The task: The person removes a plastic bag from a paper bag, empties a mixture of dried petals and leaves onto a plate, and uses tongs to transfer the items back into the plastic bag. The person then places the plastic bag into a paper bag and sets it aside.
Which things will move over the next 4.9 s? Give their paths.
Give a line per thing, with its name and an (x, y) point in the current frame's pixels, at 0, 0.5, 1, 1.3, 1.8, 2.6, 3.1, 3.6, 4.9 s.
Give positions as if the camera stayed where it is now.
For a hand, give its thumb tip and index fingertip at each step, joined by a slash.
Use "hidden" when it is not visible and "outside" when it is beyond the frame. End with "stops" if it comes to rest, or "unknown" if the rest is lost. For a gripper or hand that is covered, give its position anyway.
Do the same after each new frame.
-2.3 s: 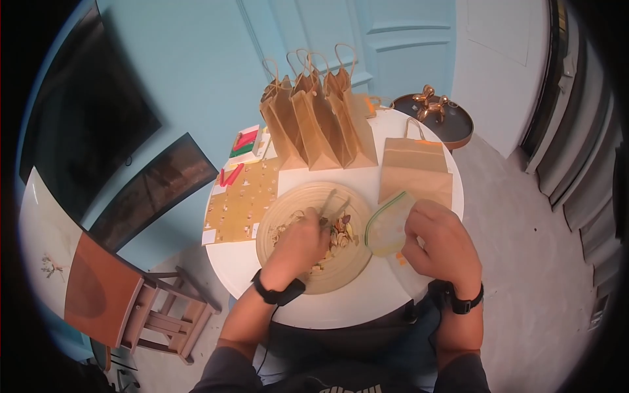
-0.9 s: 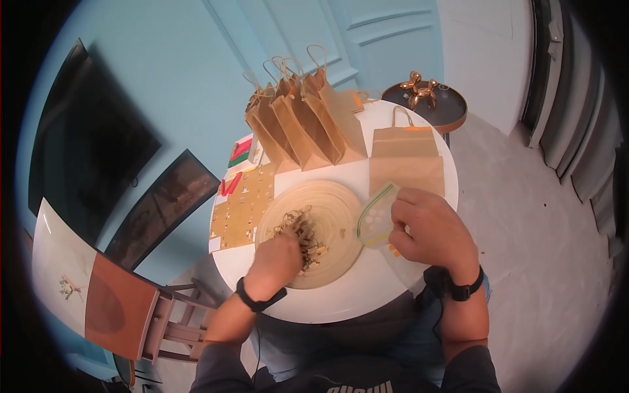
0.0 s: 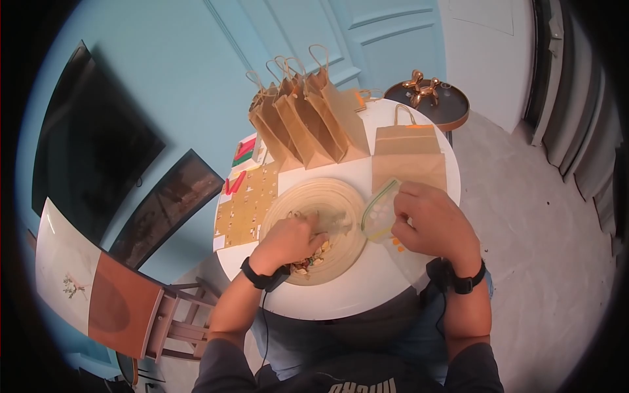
small metal tongs: (329, 224) (304, 216) (263, 239) (283, 254) (282, 253) (295, 248) (286, 244) (289, 244) (279, 237)
clear plastic bag with green zip: (384, 218) (382, 219) (367, 222) (352, 226) (323, 233) (326, 239) (333, 244) stops
mixture of dried petals and leaves: (310, 253) (303, 250) (299, 245) (300, 244) (299, 244) (293, 239) (300, 245) stops
left hand: (323, 235)/(311, 225) (303, 222)/(288, 224) (257, 246)/(248, 253) (277, 265)/(266, 261) (277, 263)/(265, 263) (288, 261)/(282, 255) (279, 254)/(273, 245) (280, 253)/(273, 252) (277, 244)/(268, 246)
right hand: (402, 221)/(409, 220) (399, 221)/(407, 222) (387, 224)/(392, 223) (367, 228)/(376, 226) (341, 246)/(346, 243) (340, 247)/(346, 243) (350, 248)/(358, 245) (350, 247)/(355, 244) (347, 249)/(351, 245)

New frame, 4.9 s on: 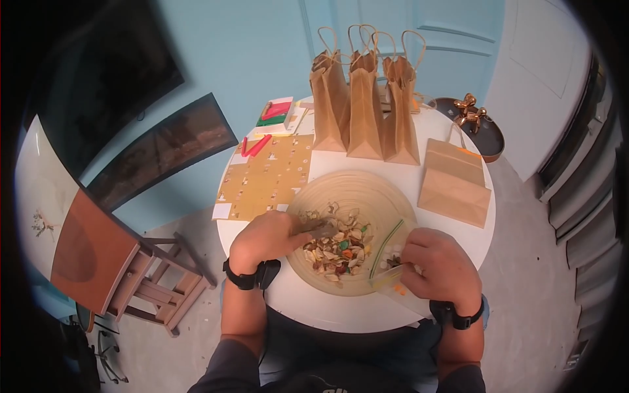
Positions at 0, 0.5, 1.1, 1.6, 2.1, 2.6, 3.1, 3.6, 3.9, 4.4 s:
small metal tongs: (313, 229) (316, 235) (331, 244) (324, 239) (311, 232) (322, 228) (317, 228) (314, 232) (312, 229) (335, 210)
left hand: (310, 238)/(294, 236) (306, 245)/(296, 243) (320, 254)/(317, 244) (318, 251)/(302, 244) (313, 245)/(297, 237) (317, 242)/(304, 239) (306, 239)/(298, 237) (308, 242)/(298, 239) (307, 241)/(297, 239) (329, 225)/(313, 221)

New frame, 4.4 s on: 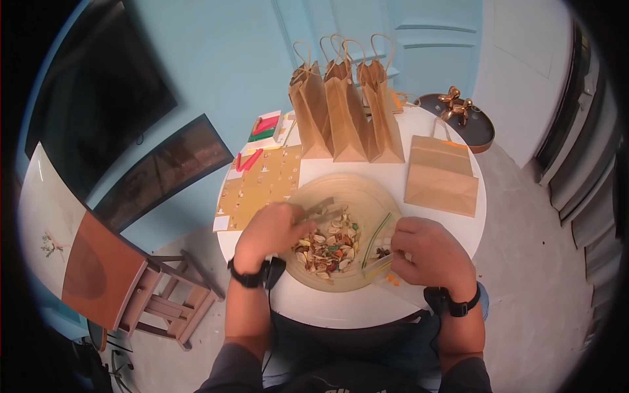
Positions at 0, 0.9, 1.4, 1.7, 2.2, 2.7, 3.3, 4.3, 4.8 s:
small metal tongs: (319, 212) (317, 236) (319, 232) (354, 246) (328, 247) (322, 247) (325, 240) (312, 245) (312, 238)
clear plastic bag with green zip: (381, 252) (389, 252) (388, 254) (391, 254) stops
mixture of dried petals and leaves: (327, 244) (329, 245) (331, 248) (341, 251) (332, 244) stops
left hand: (314, 227)/(301, 224) (309, 244)/(301, 240) (306, 242)/(301, 236) (341, 260)/(337, 244) (318, 261)/(308, 250) (314, 259)/(303, 254) (314, 253)/(309, 243) (303, 253)/(295, 249) (302, 248)/(295, 245)
right hand: (398, 256)/(407, 253) (407, 255)/(415, 254) (404, 255)/(415, 255) (407, 252)/(415, 253) (412, 254)/(421, 255) stops

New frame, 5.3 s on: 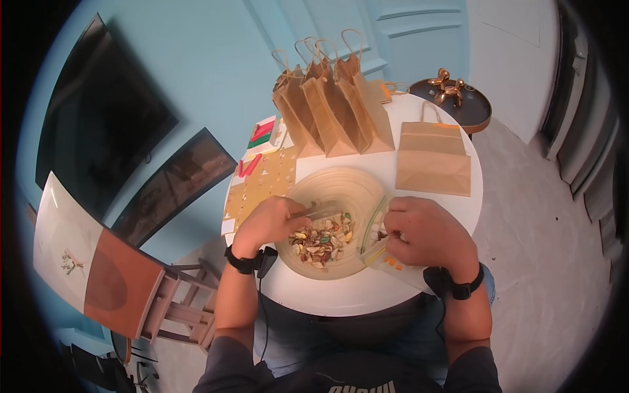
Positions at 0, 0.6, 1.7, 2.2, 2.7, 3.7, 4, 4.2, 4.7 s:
small metal tongs: (317, 211) (317, 217) (289, 247) (289, 246) (307, 237) (304, 251) (304, 245) stops
left hand: (307, 224)/(301, 219) (307, 228)/(304, 223) (290, 259)/(284, 247) (290, 257)/(283, 251) (299, 252)/(293, 239) (295, 261)/(291, 251) (296, 256)/(288, 253) (297, 256)/(289, 253) (297, 254)/(291, 244)

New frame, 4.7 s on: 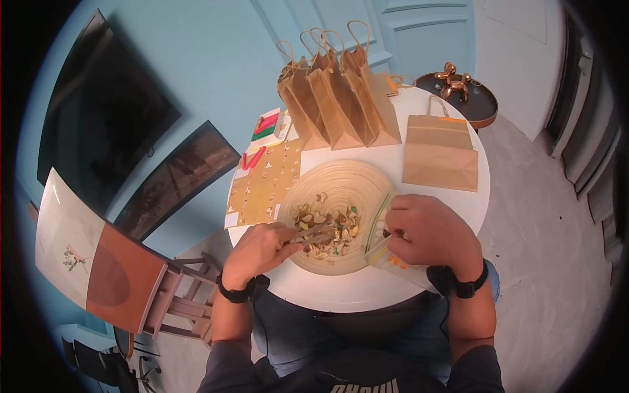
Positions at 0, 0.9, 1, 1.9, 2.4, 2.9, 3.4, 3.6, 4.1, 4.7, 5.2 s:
small metal tongs: (311, 237) (295, 216) (299, 224) (301, 236) (324, 225) (288, 235) (298, 251) (296, 245) (296, 237) (342, 237) (316, 229)
left hand: (301, 248)/(296, 238) (290, 226)/(283, 226) (291, 234)/(283, 233) (289, 243)/(283, 243) (314, 240)/(309, 234) (282, 245)/(274, 240) (290, 262)/(280, 255) (288, 259)/(280, 255) (289, 249)/(284, 247) (335, 254)/(326, 238) (310, 243)/(300, 232)
right hand: (397, 234)/(408, 235) (400, 234)/(409, 234) (397, 234)/(406, 233) (392, 236)/(398, 234) (387, 236)/(394, 234) (397, 245)/(401, 242) (391, 246)/(395, 242) (389, 246)/(394, 242) (389, 243)/(395, 240) (394, 241)/(402, 238) (407, 244)/(414, 241)

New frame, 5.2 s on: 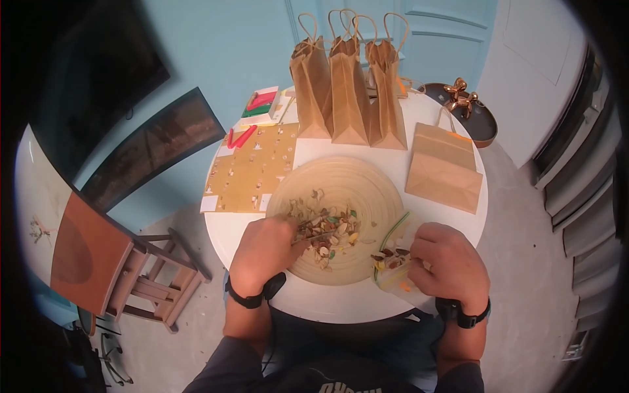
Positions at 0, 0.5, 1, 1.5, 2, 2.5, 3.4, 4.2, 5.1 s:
small metal tongs: (313, 231) (301, 232) (306, 225) (348, 257) (305, 231) (303, 228) (297, 208) (308, 243) (302, 234)
clear plastic bag with green zip: (395, 257) (392, 258) (391, 257) (393, 256) (391, 257) (391, 256) (440, 245) (420, 245) (412, 247)
left hand: (305, 246)/(293, 232) (297, 244)/(283, 236) (299, 238)/(286, 236) (343, 273)/(338, 254) (299, 242)/(285, 240) (294, 238)/(287, 235) (293, 231)/(282, 220) (295, 257)/(291, 244) (286, 245)/(280, 243)
right hand: (418, 264)/(426, 262) (413, 262)/(420, 260) (411, 261)/(417, 261) (412, 261)/(420, 260) (411, 262)/(418, 260) (412, 262)/(418, 260) (468, 268)/(477, 266) (446, 259)/(447, 254) (433, 264)/(441, 261)

